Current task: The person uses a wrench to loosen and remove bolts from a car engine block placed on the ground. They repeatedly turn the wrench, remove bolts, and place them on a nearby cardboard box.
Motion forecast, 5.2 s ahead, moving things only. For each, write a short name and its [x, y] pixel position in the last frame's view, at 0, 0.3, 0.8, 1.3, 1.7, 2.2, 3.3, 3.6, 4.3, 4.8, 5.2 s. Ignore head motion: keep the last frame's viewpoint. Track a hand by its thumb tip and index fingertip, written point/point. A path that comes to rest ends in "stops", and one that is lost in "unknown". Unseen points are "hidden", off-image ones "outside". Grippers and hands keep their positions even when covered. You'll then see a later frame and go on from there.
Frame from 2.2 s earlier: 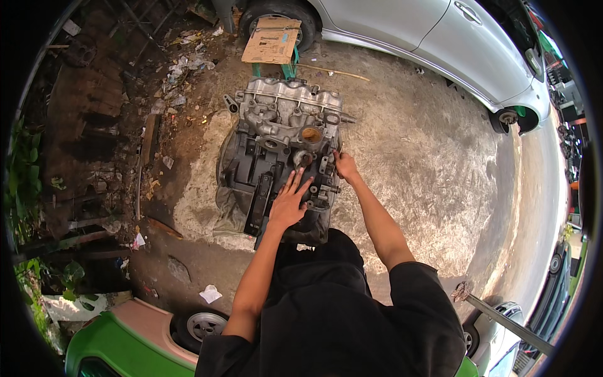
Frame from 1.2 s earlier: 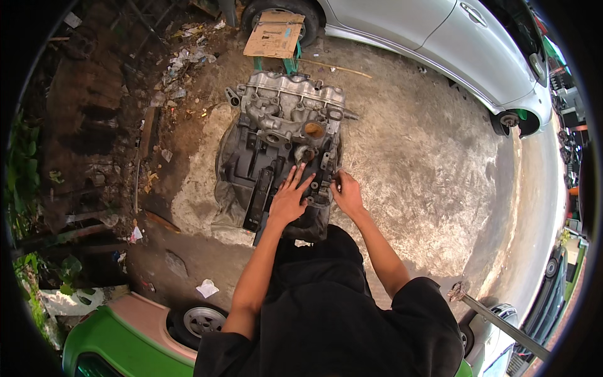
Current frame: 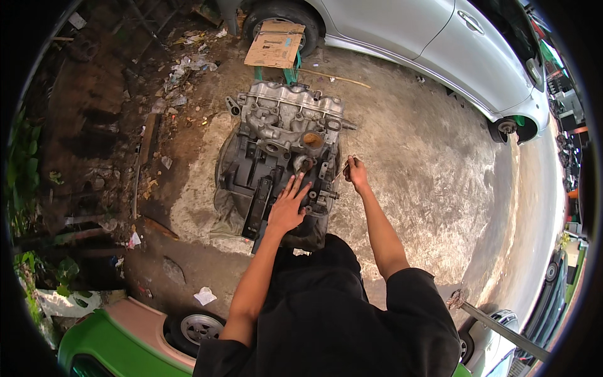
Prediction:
metal wrench: [344, 169] [340, 165] [338, 166] [338, 168] [335, 173] [339, 193] [342, 169] [341, 169] [339, 168] [339, 171] [332, 191]
right hand: [348, 155]/[344, 164] [341, 151]/[339, 160] [337, 150]/[338, 158] [339, 153]/[340, 160] [329, 174]/[336, 169] [337, 194]/[341, 192] [344, 156]/[342, 163] [342, 155]/[340, 163] [337, 159]/[336, 169] [338, 160]/[340, 165] [328, 195]/[334, 188]

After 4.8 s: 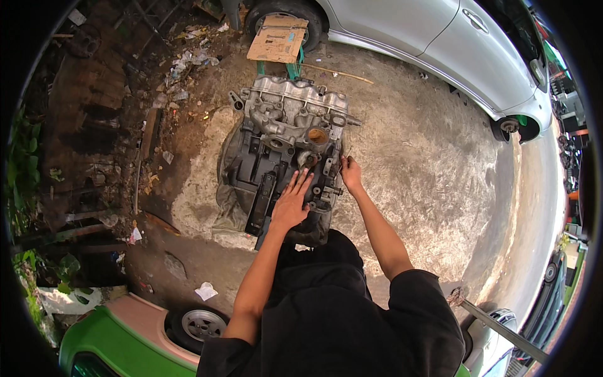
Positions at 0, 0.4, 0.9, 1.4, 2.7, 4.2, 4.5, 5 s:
metal wrench: [342, 167] [336, 187] [343, 191] [354, 163] [340, 162] [347, 191] [365, 164] [345, 166]
right hand: [342, 156]/[343, 161] [331, 191]/[338, 183] [341, 191]/[346, 190] [358, 155]/[358, 161] [339, 151]/[339, 162] [344, 192]/[348, 190] [367, 164]/[366, 164] [348, 155]/[345, 163]

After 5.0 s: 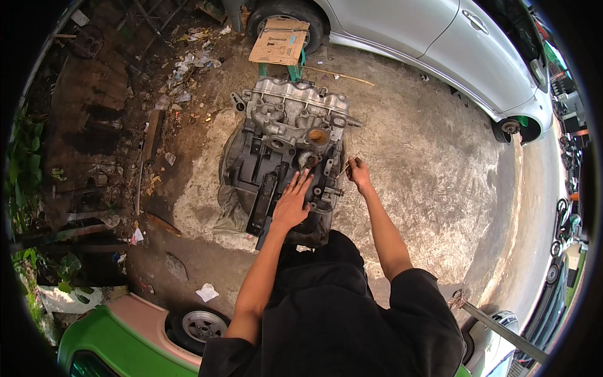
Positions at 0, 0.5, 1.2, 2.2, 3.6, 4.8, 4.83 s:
metal wrench: [346, 168] [341, 165] [342, 168] [357, 169] [344, 168] [351, 181] [352, 180]
right hand: [349, 156]/[346, 165] [340, 154]/[339, 163] [341, 160]/[345, 164] [359, 163]/[354, 169] [340, 167]/[343, 168] [352, 185]/[353, 183] [354, 182]/[355, 180]

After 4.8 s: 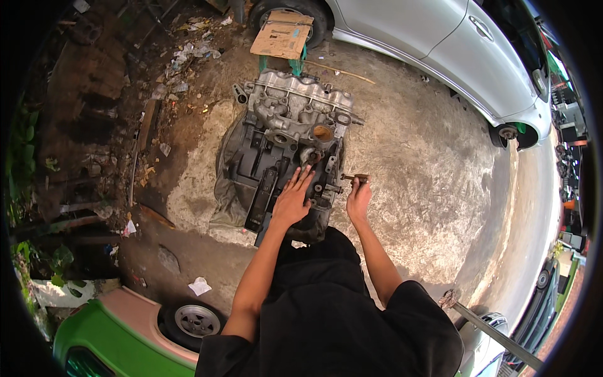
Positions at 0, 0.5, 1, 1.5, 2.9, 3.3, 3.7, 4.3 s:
metal wrench: [352, 178] [348, 161] [343, 160] [343, 162] [363, 169] [350, 166] [345, 161] [343, 159]
right hand: [354, 179]/[355, 178] [348, 149]/[347, 157] [343, 148]/[342, 156] [342, 149]/[343, 155] [360, 168]/[363, 169] [353, 156]/[352, 165] [346, 152]/[347, 160] [341, 149]/[346, 153]

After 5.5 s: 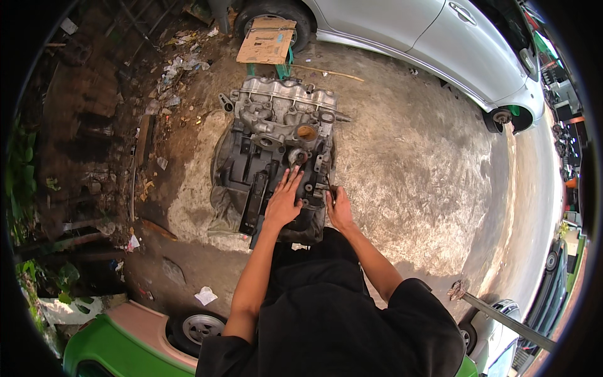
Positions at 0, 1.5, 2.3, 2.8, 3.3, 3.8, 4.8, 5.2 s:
metal wrench: [331, 190] [336, 160] [335, 160] [331, 184] [330, 198] [332, 194] [328, 195] [327, 195]
right hand: [327, 194]/[332, 191] [338, 144]/[341, 152] [335, 145]/[340, 151] [327, 183]/[332, 180] [323, 200]/[326, 193] [327, 199]/[331, 190] [321, 204]/[326, 199] [319, 203]/[324, 199]

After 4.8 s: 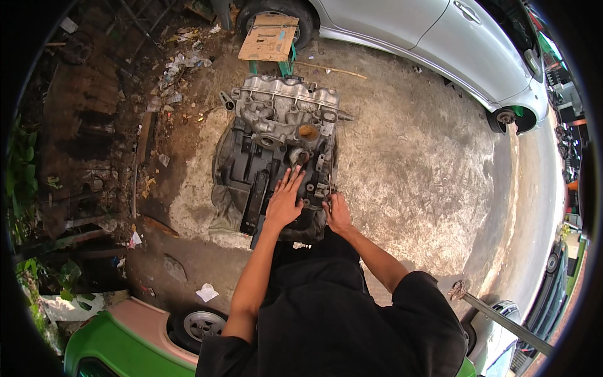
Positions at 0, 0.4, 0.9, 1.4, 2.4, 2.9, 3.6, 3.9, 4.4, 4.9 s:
metal wrench: [330, 194] [328, 194] [328, 196] [328, 204] [338, 161] [336, 160] [335, 162] [332, 196] [347, 188] [353, 185]
right hand: [323, 203]/[328, 198] [321, 202]/[325, 198] [322, 204]/[325, 200] [321, 207]/[326, 204] [341, 145]/[340, 159] [335, 147]/[335, 158] [331, 155]/[332, 158] [326, 197]/[328, 191] [349, 189]/[348, 187] [356, 185]/[354, 184]

